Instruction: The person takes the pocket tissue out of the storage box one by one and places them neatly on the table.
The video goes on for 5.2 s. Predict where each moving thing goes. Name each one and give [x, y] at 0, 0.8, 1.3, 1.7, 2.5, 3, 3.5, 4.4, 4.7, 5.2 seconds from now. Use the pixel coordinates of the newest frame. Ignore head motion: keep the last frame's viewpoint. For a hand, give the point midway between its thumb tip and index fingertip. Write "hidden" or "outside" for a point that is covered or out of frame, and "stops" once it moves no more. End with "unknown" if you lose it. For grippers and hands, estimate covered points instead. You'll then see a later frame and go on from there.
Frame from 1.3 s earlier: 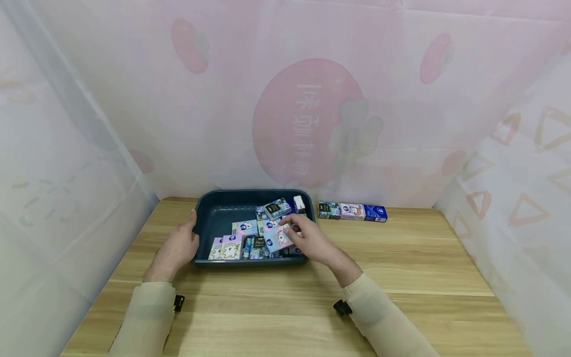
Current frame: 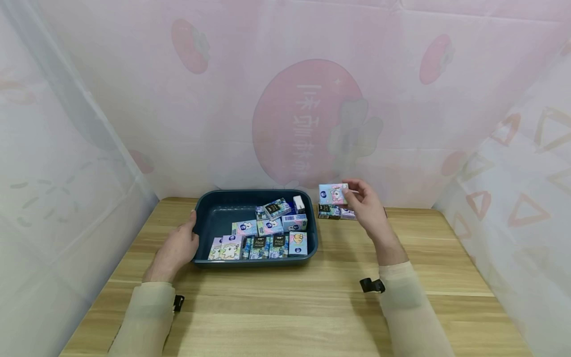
light blue tissue pack with pink cartoon: [333, 194] [367, 188] [380, 190] [388, 193] [405, 203] [405, 207] [401, 211] [398, 213] stops
right hand: [335, 186] [369, 181] [383, 184] [392, 188] [408, 199] [408, 205] [405, 209] [398, 212] [397, 212] [402, 205]

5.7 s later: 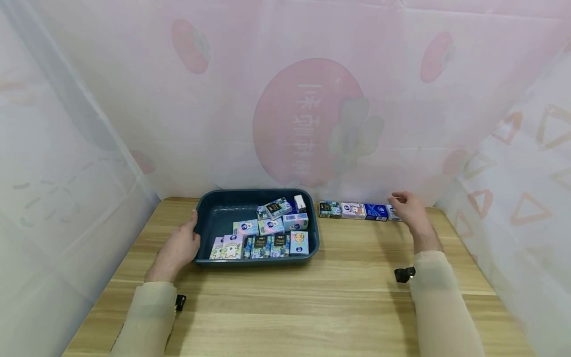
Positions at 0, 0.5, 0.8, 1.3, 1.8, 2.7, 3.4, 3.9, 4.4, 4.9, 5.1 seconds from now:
pastel blue and pink tissue pack: [296, 220] [296, 220] [296, 220] [296, 220] [296, 220] [290, 222] [288, 219] [290, 211] [297, 204] [310, 195] [318, 191]
right hand: [383, 195] [353, 194] [335, 196] [308, 203] [289, 211] [288, 218] [280, 217] [281, 204] [289, 198] [310, 188] [318, 185]

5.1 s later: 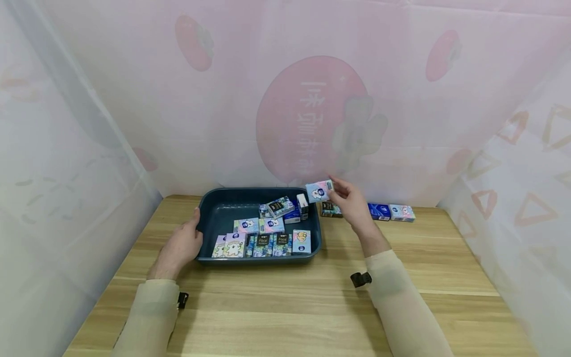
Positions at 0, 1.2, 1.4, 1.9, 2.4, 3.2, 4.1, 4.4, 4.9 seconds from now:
pastel blue and pink tissue pack: [320, 190] [369, 187] [375, 188] [391, 193] [405, 198] [424, 202] [423, 209] stops
right hand: [321, 183] [370, 182] [378, 183] [393, 188] [407, 193] [429, 196] [428, 205] stops

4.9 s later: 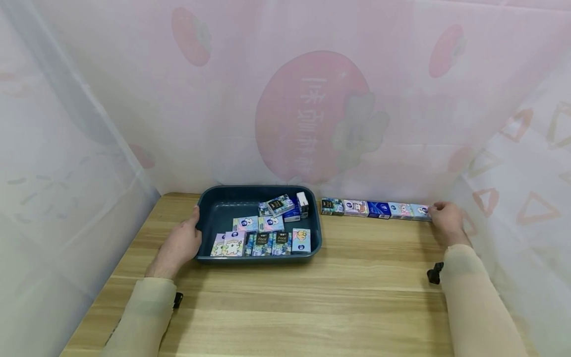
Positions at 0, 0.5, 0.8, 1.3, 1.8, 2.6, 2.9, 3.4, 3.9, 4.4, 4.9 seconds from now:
right hand: [425, 206] [411, 195] [393, 191] [366, 190] [341, 190] [307, 190] [296, 193] [289, 198] [286, 199] [289, 196] [298, 189]

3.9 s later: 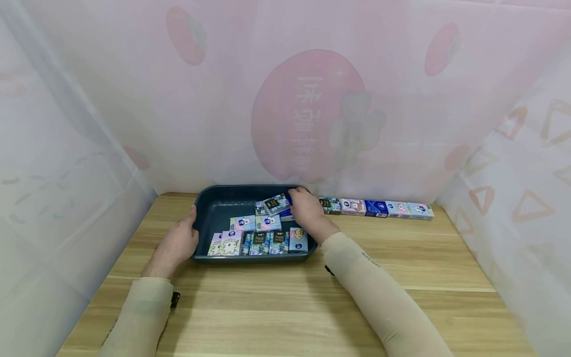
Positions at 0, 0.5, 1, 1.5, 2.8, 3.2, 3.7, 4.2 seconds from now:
dark floral tissue pack: [296, 198] [295, 197] [300, 196] [311, 196] [337, 206] [332, 217] stops
right hand: [283, 198] [286, 196] [295, 188] [310, 188] [336, 202] [332, 211] [330, 215] [328, 218]

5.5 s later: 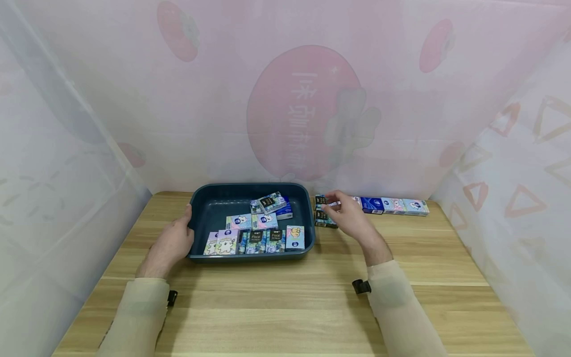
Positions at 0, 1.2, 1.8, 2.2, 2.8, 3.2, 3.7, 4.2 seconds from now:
right hand: [315, 201] [279, 221] [284, 241] [282, 240] [277, 232] [274, 230] [277, 226] [286, 219]

